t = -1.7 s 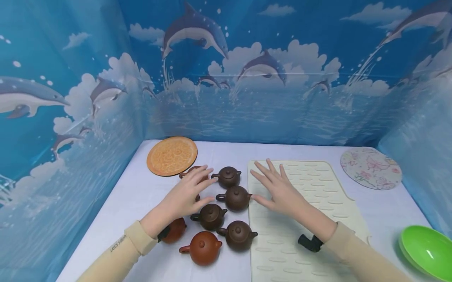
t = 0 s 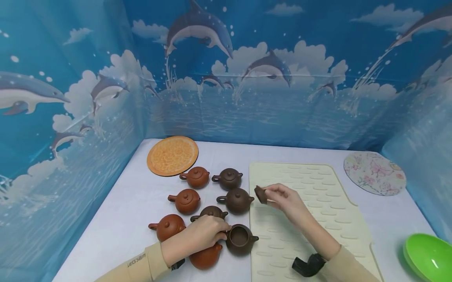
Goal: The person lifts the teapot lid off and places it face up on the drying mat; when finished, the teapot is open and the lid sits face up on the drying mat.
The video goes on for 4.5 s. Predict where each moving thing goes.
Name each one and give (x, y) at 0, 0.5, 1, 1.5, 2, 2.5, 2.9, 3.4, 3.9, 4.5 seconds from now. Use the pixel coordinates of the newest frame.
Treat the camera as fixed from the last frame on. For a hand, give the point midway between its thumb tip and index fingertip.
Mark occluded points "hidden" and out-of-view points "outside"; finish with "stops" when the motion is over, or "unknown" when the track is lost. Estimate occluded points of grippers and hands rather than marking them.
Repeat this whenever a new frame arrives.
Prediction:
dark brown teapot lid: (261, 194) (273, 179) (270, 184) (271, 184) stops
dark brown teapot lid: (238, 196) (238, 196) (238, 196) (238, 196) (238, 196) (238, 196) (238, 196) (238, 195) (255, 187) (281, 198)
left hand: (236, 234) (237, 234) (236, 234) (236, 234) (236, 234) (235, 195) (233, 192) (233, 196) stops
right hand: (269, 192) (281, 173) (278, 179) (284, 179) (288, 178) (271, 174) (245, 192) (243, 195) (264, 183) (288, 190)

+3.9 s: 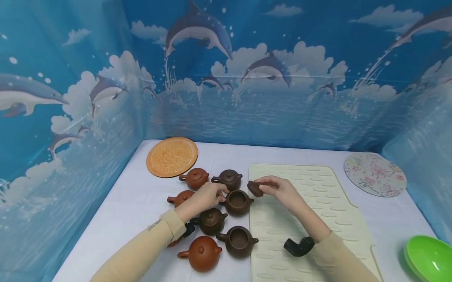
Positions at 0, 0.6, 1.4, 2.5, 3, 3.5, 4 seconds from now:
dark brown teapot lid: (255, 189) (280, 199) (280, 201) hidden (281, 200) stops
dark brown teapot lid: (229, 175) (229, 175) (229, 175) (229, 175) (229, 176) (232, 175) (257, 186)
left hand: (233, 198) (233, 197) (233, 197) (228, 174) (226, 178) stops
right hand: (264, 185) (288, 191) (293, 193) (243, 172) (235, 176) (237, 174) (265, 183)

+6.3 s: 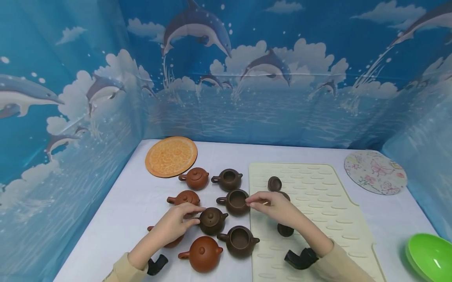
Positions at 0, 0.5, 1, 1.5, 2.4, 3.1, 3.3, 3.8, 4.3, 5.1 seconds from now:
dark brown teapot lid: (211, 217) (210, 218) (210, 217) (226, 200) (302, 186) stops
left hand: (210, 215) (208, 216) (209, 218) (209, 218) (209, 218) (209, 218) (209, 217) (207, 237) (200, 250) (200, 252)
right hand: (255, 203) (217, 214) (216, 216) (237, 198) (315, 181) (318, 185) (317, 182) (264, 199) (215, 240) (214, 244)

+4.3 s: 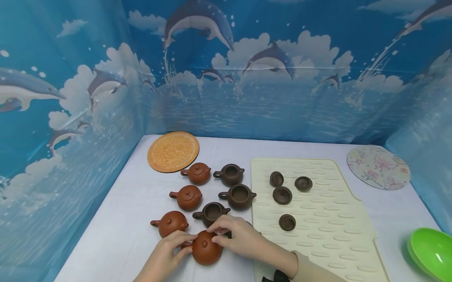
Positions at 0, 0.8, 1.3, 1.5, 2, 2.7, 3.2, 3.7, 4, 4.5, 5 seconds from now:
red clay teapot lid: (206, 244) (206, 242) (275, 208) (299, 203) (311, 201) stops
left hand: (203, 244) (203, 246) (204, 247) (204, 246) (204, 247) (204, 247) (198, 238) (171, 214) (170, 218) stops
right hand: (218, 235) (216, 238) (284, 205) (306, 197) (319, 194) (321, 196) (313, 188) (227, 208) (184, 227) (176, 226) (179, 225)

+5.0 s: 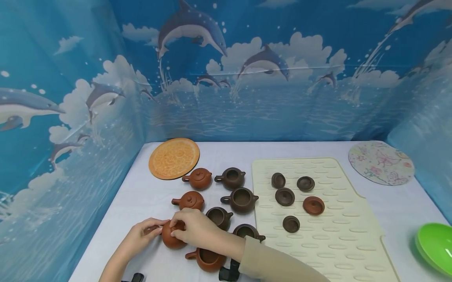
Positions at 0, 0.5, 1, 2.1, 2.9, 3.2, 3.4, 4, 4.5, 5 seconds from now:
red clay teapot lid: (173, 229) (241, 218) (313, 220) (321, 229) stops
red clay teapot lid: (191, 199) (191, 199) (191, 199) (191, 199) (191, 199) (191, 199) (190, 199) (190, 200) (188, 199) (241, 181)
left hand: (173, 226) (173, 226) (173, 226) (173, 222) (182, 193) (186, 197) stops
right hand: (180, 231) (250, 213) (320, 209) (329, 213) (221, 186) (198, 194) (194, 197) (194, 201) (194, 202) (250, 178)

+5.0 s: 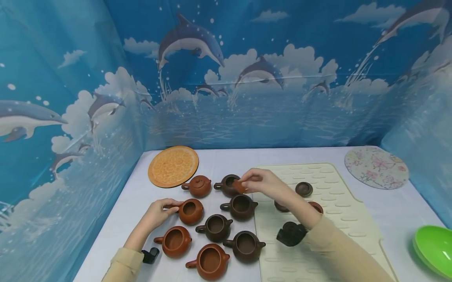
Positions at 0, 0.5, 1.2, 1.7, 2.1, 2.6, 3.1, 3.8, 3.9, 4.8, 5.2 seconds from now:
red clay teapot lid: (239, 186) (315, 172) (327, 189) stops
red clay teapot lid: (199, 182) (199, 182) (199, 182) (199, 182) (199, 182) (199, 182) (199, 182) (198, 181) (198, 181) (292, 179) (339, 205)
left hand: (188, 206) (188, 206) (188, 206) (188, 206) (187, 197) (191, 176) (198, 181) stops
right hand: (249, 184) (321, 169) (337, 183) (345, 182) (335, 171) (254, 160) (204, 178) (205, 182) (206, 181) (297, 176) (347, 198)

